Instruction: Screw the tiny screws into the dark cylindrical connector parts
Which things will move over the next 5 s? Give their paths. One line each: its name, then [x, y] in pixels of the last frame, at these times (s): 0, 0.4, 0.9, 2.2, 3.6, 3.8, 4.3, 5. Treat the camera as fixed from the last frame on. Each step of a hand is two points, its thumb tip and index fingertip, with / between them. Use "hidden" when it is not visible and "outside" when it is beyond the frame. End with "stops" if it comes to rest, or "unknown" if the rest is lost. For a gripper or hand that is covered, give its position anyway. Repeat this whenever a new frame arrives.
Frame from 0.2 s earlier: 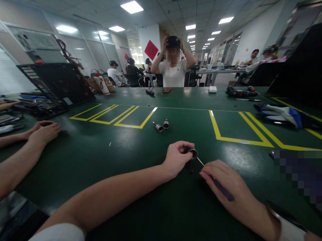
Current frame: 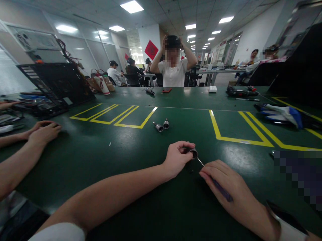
purple-handled screwdriver: [216, 183] [228, 172] [227, 176] [231, 179] [223, 182] [223, 182] [224, 184] [235, 181]
right hand: [205, 177]/[201, 181] [212, 162]/[213, 181] [210, 167]/[214, 187] [215, 172]/[209, 184] [208, 175]/[207, 181] [209, 176]/[206, 180] [210, 178]/[208, 184] [216, 171]/[220, 185]

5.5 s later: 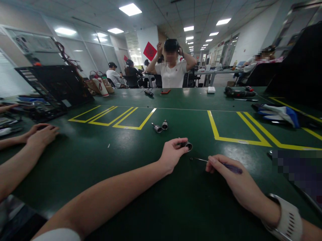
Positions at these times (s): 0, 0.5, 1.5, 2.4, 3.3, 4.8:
purple-handled screwdriver: [224, 166] [226, 169] [221, 172] [216, 179] [221, 182] [216, 179]
dark cylindrical metal connector: [188, 146] [189, 148] [192, 151] [192, 154] [191, 155] [156, 129]
tiny black screw: [191, 159] [199, 169] hidden hidden hidden hidden
left hand: [190, 149]/[189, 140] [191, 151]/[190, 141] [193, 153]/[194, 144] [193, 154]/[195, 147] [192, 153]/[194, 148] [158, 134]/[161, 127]
right hand: [209, 158]/[207, 170] [207, 162]/[212, 179] [207, 167]/[206, 175] [204, 175]/[199, 176] [207, 177]/[203, 179] [202, 175]/[202, 185]

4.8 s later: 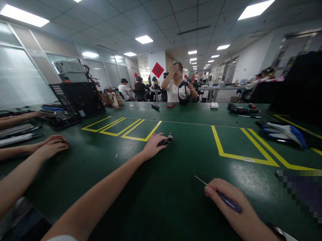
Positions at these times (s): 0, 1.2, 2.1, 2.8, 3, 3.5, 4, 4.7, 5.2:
purple-handled screwdriver: [222, 195] [230, 193] [231, 189] [233, 189] [230, 184] [229, 182] [231, 184] [235, 185] [226, 186]
left hand: [165, 146]/[168, 140] [204, 179]/[200, 176] [200, 179]/[201, 177] [201, 178]/[201, 177] [200, 179]/[201, 179] [203, 178]/[201, 178] [197, 175]/[200, 173] [196, 173]/[201, 173] [201, 175]/[200, 171]
right hand: [208, 190]/[208, 201] [214, 185]/[212, 192] [215, 181]/[212, 188] [215, 180]/[211, 185] [215, 178]/[211, 185] [215, 175]/[210, 180] [216, 175]/[213, 183] [220, 174]/[219, 184] [211, 179]/[208, 178]

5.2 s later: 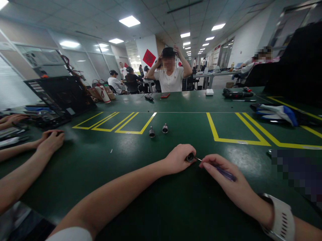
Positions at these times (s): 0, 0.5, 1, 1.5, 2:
purple-handled screwdriver: [219, 170] [219, 164] [220, 165] [222, 164] [226, 165]
right hand: [204, 165]/[201, 164] [206, 159]/[203, 163] [207, 160]/[202, 161] [209, 158]/[206, 163] [212, 156]/[210, 163]

